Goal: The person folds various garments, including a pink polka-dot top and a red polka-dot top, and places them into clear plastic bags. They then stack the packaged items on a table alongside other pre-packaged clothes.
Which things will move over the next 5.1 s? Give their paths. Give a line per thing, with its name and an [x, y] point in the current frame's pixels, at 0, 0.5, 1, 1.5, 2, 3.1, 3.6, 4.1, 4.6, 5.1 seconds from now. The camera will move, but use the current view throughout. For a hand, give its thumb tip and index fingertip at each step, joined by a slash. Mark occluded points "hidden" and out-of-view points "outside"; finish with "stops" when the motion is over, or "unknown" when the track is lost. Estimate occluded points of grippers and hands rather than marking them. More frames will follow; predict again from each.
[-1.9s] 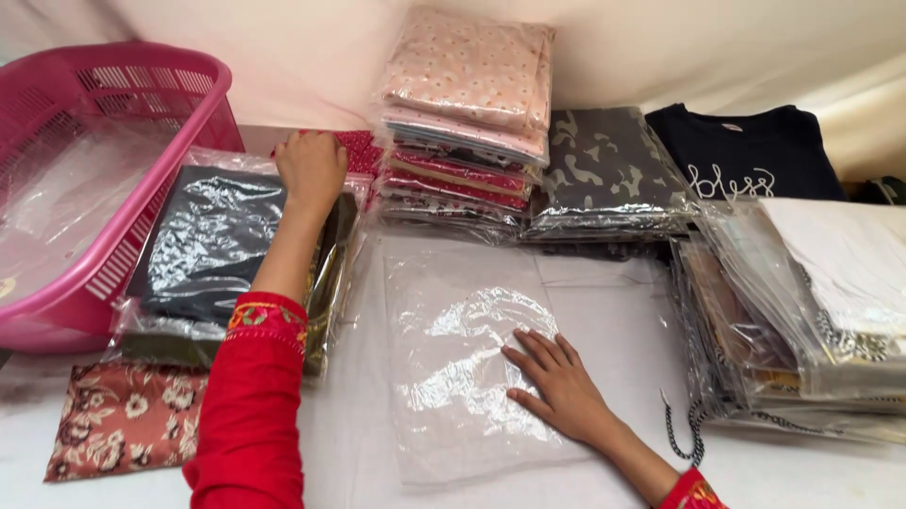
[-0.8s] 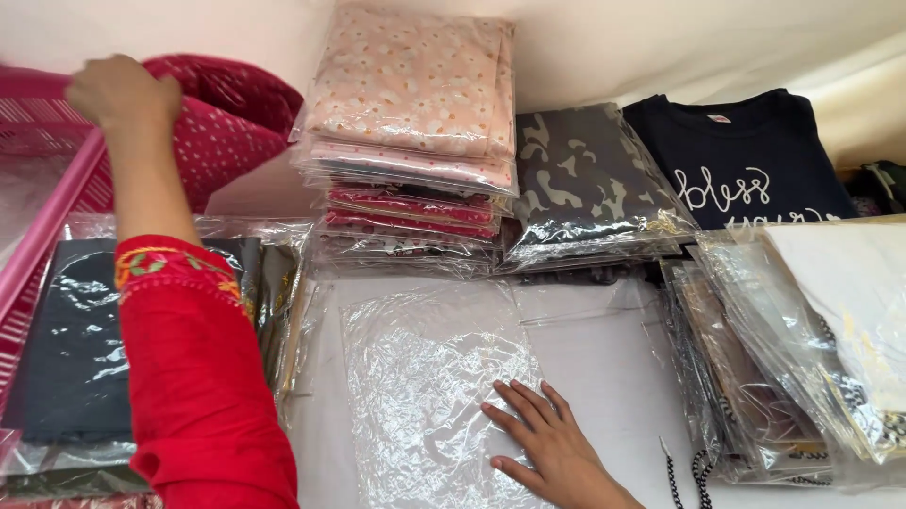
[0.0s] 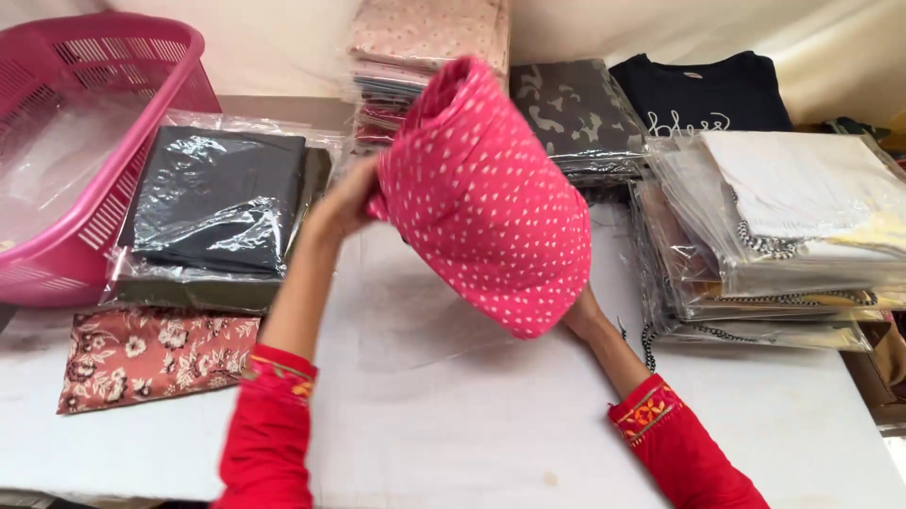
pink polka-dot garment: [484, 198] [481, 282] [458, 271] [499, 256] [479, 288] [545, 289] [559, 361] [574, 342] [550, 339] [548, 368]
clear plastic bag: [432, 311] [432, 311] [432, 311] [432, 311] [432, 311] [445, 299] [464, 284] [443, 275] [437, 283] [430, 281]
left hand: [392, 150]/[409, 173] [423, 277]/[400, 260] [421, 264]/[410, 237] [418, 262]/[419, 257] [417, 267]/[424, 274] [477, 376]/[483, 303] [491, 293]/[488, 294] [502, 322]/[497, 279] [478, 308]/[488, 294] [493, 320]/[496, 292]
right hand: [575, 252]/[542, 252] [533, 271]/[540, 250] [514, 258]/[524, 227] [509, 266]/[512, 249] [517, 271]/[520, 260] [563, 282]/[562, 244] [581, 357]/[572, 314] [576, 334]/[577, 296] [544, 336]/[549, 284] [511, 390]/[505, 337]

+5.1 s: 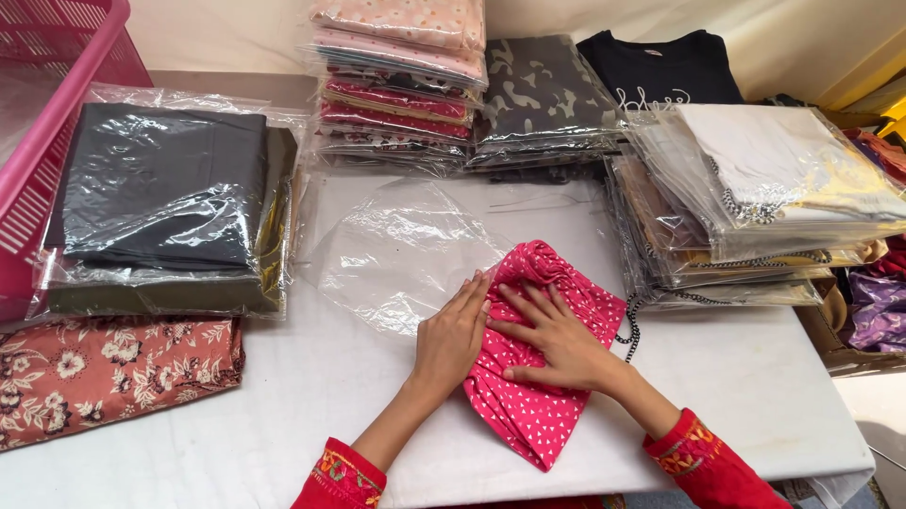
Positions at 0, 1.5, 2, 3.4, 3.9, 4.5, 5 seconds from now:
pink polka-dot garment: [539, 351] [521, 347] [498, 328] [427, 253] [419, 252] [425, 265] [433, 262]
clear plastic bag: [418, 269] [407, 261] [417, 262] [443, 276] [440, 277] [440, 290] [449, 284]
left hand: [484, 306]/[485, 276] [499, 337]/[509, 301] [401, 260]/[399, 228] [337, 253]/[308, 255] [331, 257]/[314, 258] [371, 267]/[336, 254] [366, 262]/[337, 250]
right hand: [505, 376]/[494, 321] [484, 357]/[469, 310] [478, 361]/[471, 326] [389, 272]/[377, 245] [365, 273]/[350, 242] [435, 252]/[432, 216] [431, 270]/[422, 233]

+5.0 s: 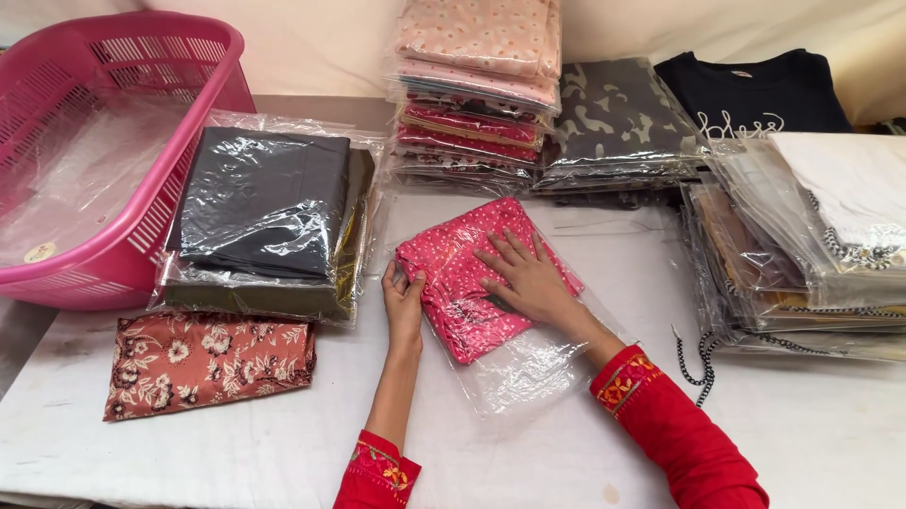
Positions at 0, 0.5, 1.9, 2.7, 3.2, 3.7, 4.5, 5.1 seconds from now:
pink polka-dot garment: [484, 277] [489, 275] [484, 271] [484, 271] [490, 278] [489, 278] [484, 276] [461, 230]
clear plastic bag: [498, 300] [501, 298] [489, 296] [490, 281] [488, 277] [487, 278] [482, 275] [459, 229]
left hand: [421, 273]/[395, 261] [412, 271]/[397, 259] [512, 466]/[507, 389] [448, 391]/[448, 378] [444, 348]/[428, 325] [485, 359]/[474, 304] [463, 353]/[466, 327] [462, 342]/[385, 319]
right hand: [482, 285]/[475, 248] [453, 291]/[437, 274] [576, 377]/[565, 314] [596, 312]/[588, 309] [583, 293]/[580, 297] [547, 326]/[547, 276] [530, 351]/[531, 284] [510, 256]/[501, 232]

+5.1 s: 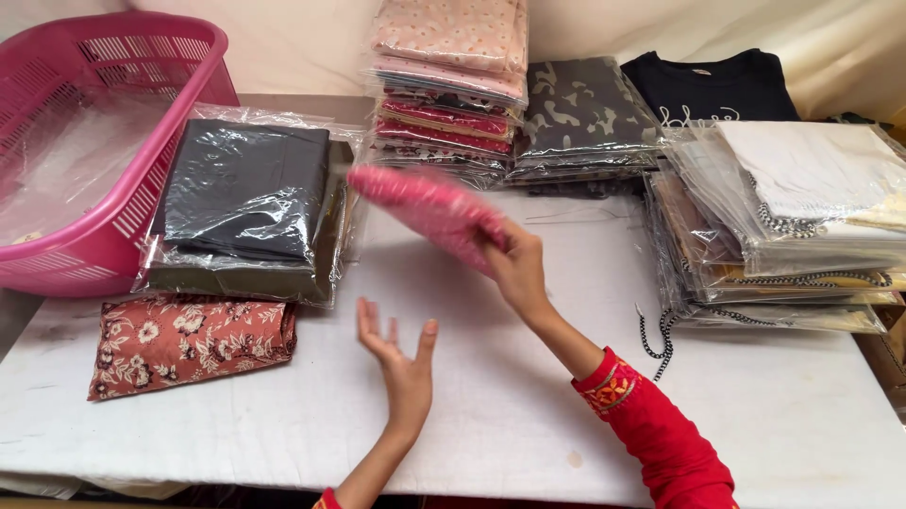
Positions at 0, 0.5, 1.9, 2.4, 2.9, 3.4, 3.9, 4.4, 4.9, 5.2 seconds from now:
pink polka-dot garment: [432, 213] [479, 262] [469, 235] [458, 9] [457, 28] [454, 40] [454, 43] [450, 38] [447, 24] [447, 24]
clear plastic bag: [432, 213] [479, 262] [469, 235] [457, 12] [457, 28] [454, 40] [454, 43] [450, 38] [447, 24] [447, 24]
left hand: [434, 320]/[361, 300] [445, 284]/[438, 277] [422, 258]/[398, 219] [423, 28]/outside [446, 11]/outside [442, 15]/outside [441, 18]/outside [432, 21]/outside [427, 209]/[415, 157] [336, 261]/[287, 226]
right hand: [481, 239]/[472, 216] [579, 267]/[575, 261] [545, 249]/[558, 228] [513, 39]/[531, 23] [461, 13]/outside [461, 24]/outside [459, 27]/[473, 3] [504, 43]/[505, 22] [474, 210]/[478, 169] [442, 292]/[439, 256]

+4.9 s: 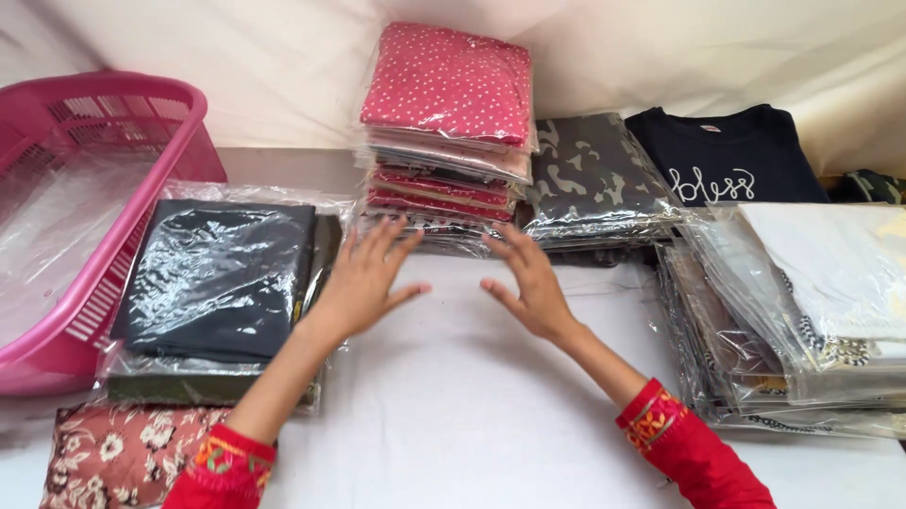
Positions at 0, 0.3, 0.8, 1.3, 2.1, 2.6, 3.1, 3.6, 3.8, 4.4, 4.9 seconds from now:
stack of bagged dark garments: [219, 290] [219, 290] [219, 290] [224, 268] [235, 249] [253, 228] [281, 173] [294, 139] [304, 141] stops
left hand: [427, 283]/[414, 223] [323, 348]/[266, 309] [241, 335]/[254, 342] [213, 323]/[238, 315] [182, 341]/[182, 353] [175, 281]/[212, 288] [226, 219]/[248, 238] [246, 185]/[264, 196] [248, 175]/[250, 213] [318, 225]/[287, 158] [321, 195]/[292, 151]
right hand: [482, 283]/[485, 235] [444, 369]/[440, 323] [442, 367]/[439, 323] [347, 308]/[355, 283] [319, 318]/[356, 259] [290, 339]/[313, 262] [318, 261]/[337, 196] [306, 251]/[332, 208] [331, 246]/[343, 221] [336, 230]/[346, 192] [317, 251]/[326, 200]

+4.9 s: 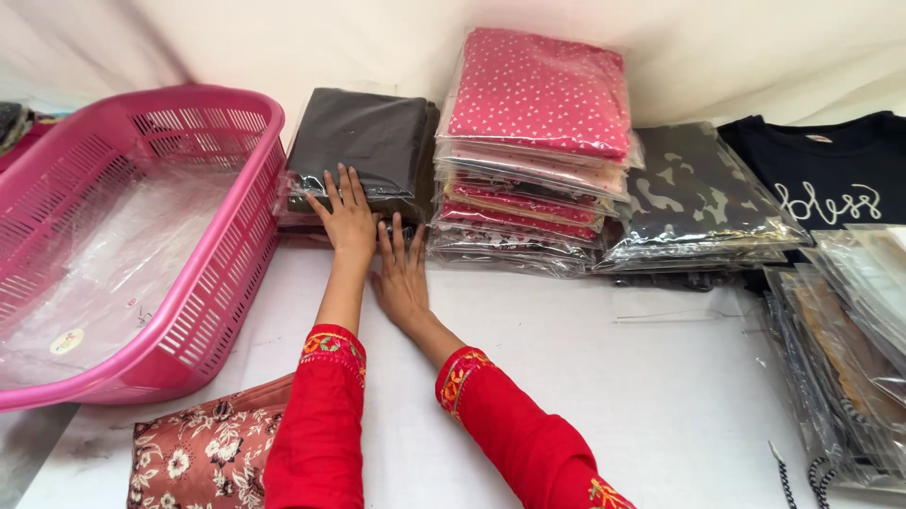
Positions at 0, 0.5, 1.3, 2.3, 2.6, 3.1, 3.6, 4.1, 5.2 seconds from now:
bundle of bagged garments topped by a white one: [878, 290] [878, 290] [878, 290] outside outside outside outside outside [574, 336]
left hand: [374, 210]/[348, 164] [475, 323]/[435, 289] [905, 344]/[815, 313] outside/[825, 264] outside/[818, 266] outside/[854, 277] outside/[849, 275] [882, 308]/[840, 278] [533, 363]/[476, 332]
right hand: [372, 271]/[386, 219] outside/[527, 457] outside outside outside outside outside outside [689, 355]/[697, 323]

